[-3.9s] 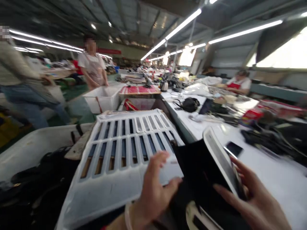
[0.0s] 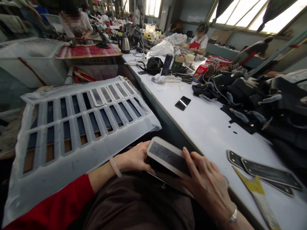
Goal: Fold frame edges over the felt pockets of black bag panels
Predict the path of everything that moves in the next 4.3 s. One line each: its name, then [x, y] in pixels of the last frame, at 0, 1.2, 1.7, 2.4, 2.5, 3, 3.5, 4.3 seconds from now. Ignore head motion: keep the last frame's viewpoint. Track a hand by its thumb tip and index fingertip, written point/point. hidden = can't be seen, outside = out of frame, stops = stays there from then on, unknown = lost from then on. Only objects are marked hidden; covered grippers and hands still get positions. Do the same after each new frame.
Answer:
black bag panel with beige frame: [166, 171] [167, 176] [169, 177] [164, 172] [164, 173] [170, 177] [171, 174] [175, 173]
gray felt insert with white border: [170, 158] [170, 171] [174, 172] [170, 169] [170, 170] [175, 172] [177, 171] [180, 173]
left hand: [153, 175]/[163, 151] [140, 152]/[151, 156] [141, 151]/[151, 153] [140, 150]/[149, 149] [141, 150]/[148, 149] [141, 152]/[148, 149] stops
right hand: [180, 174]/[186, 148] [169, 182]/[166, 163] [157, 170]/[150, 156] [153, 169]/[145, 154] [154, 169]/[145, 153] [156, 169]/[146, 154] [157, 167]/[147, 152] [159, 167]/[149, 153]

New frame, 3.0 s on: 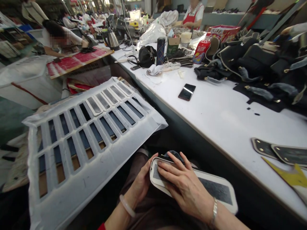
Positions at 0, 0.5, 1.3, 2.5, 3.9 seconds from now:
black bag panel with beige frame: [187, 188] [188, 183] [192, 181] [194, 174] [195, 180]
gray felt insert with white border: [193, 183] [195, 182] [199, 183] [199, 180] [196, 185]
left hand: [149, 160]/[157, 155] [149, 159]/[158, 155] [151, 162]/[158, 155] [154, 166]/[158, 156] [216, 200]/[238, 202]
right hand: [168, 181]/[154, 165] [170, 179]/[155, 163] [172, 179]/[157, 164] [173, 177]/[158, 160] unknown

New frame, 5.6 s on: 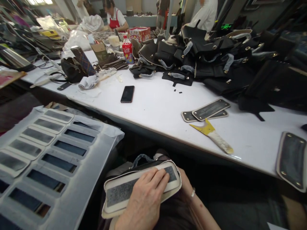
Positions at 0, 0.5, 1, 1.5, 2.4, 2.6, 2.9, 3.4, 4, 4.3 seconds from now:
black bag panel with beige frame: [140, 181] [137, 185] [136, 182] [136, 186] [135, 180] [135, 179] [134, 183] [145, 189] stops
gray felt insert with white border: [141, 188] [140, 191] [139, 189] [139, 191] [135, 188] [134, 187] [133, 191] [145, 188] stops
left hand: [163, 191]/[171, 176] [162, 192]/[169, 177] [161, 190]/[167, 181] [161, 195]/[167, 182] [164, 182]/[174, 178] [164, 181]/[175, 174] [165, 176]/[175, 176] [170, 162]/[174, 166] [168, 165]/[172, 166] [167, 167]/[172, 168]

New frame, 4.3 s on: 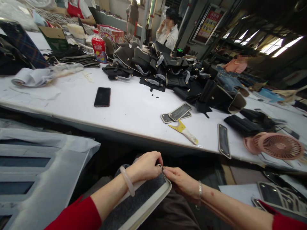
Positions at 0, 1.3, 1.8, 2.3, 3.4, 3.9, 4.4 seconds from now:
black bag panel with beige frame: [138, 199] [133, 203] [135, 201] [131, 196] [136, 200] [117, 227] [125, 217]
gray felt insert with white border: [138, 199] [136, 200] [136, 200] [137, 197] [135, 199] [118, 223] [126, 212]
left hand: [158, 168]/[162, 167] [133, 189]/[135, 181] [138, 181]/[147, 171] [151, 181]/[152, 166] unknown
right hand: [163, 172]/[158, 179] [160, 173]/[152, 158] unknown

